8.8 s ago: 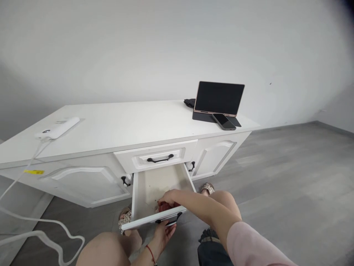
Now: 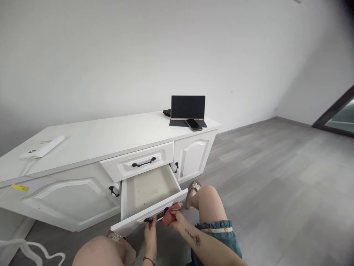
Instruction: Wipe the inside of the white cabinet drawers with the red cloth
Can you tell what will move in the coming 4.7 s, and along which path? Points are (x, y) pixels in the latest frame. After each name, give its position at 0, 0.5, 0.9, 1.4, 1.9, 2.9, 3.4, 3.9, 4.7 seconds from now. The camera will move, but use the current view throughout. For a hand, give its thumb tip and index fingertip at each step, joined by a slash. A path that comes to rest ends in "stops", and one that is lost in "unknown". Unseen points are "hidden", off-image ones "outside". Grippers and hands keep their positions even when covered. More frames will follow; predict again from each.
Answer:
white drawer with black handle: (150, 199) (151, 199) (151, 198) (150, 197) (148, 188) (147, 182) (147, 179) stops
left hand: (154, 217)/(154, 219) (157, 217)/(155, 219) (157, 216)/(154, 218) (156, 215)/(154, 216) (152, 201)/(151, 204) unknown

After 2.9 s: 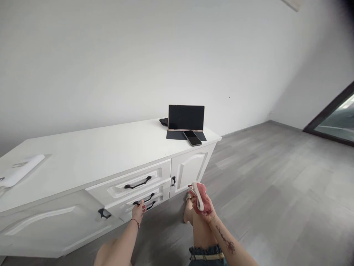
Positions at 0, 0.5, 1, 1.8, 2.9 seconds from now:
red cloth: (200, 199) (197, 198) (197, 199) (201, 203) (176, 182)
white drawer with black handle: (136, 183) (136, 183) (136, 183) (137, 184) (140, 212)
right hand: (202, 193)/(193, 191) (196, 191)/(189, 192) (197, 194)/(189, 192) (203, 198)/(194, 194) (176, 186)/(171, 180)

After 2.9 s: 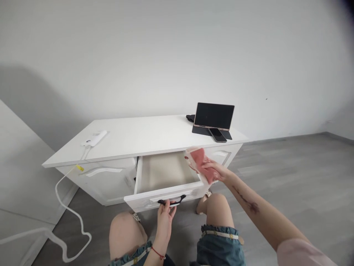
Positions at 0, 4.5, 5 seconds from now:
red cloth: (201, 164) (181, 186) (153, 191)
right hand: (201, 167)/(196, 162) (182, 189)/(177, 187) (158, 198)/(152, 198)

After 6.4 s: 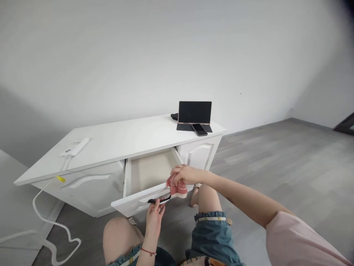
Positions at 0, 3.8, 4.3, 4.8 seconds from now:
red cloth: (178, 186) (176, 193) (192, 179) (191, 181)
left hand: (159, 200)/(156, 207) (160, 196)/(159, 200) stops
right hand: (180, 181)/(176, 187) (175, 203)/(172, 202) (191, 187)/(186, 188) (189, 186)/(186, 186)

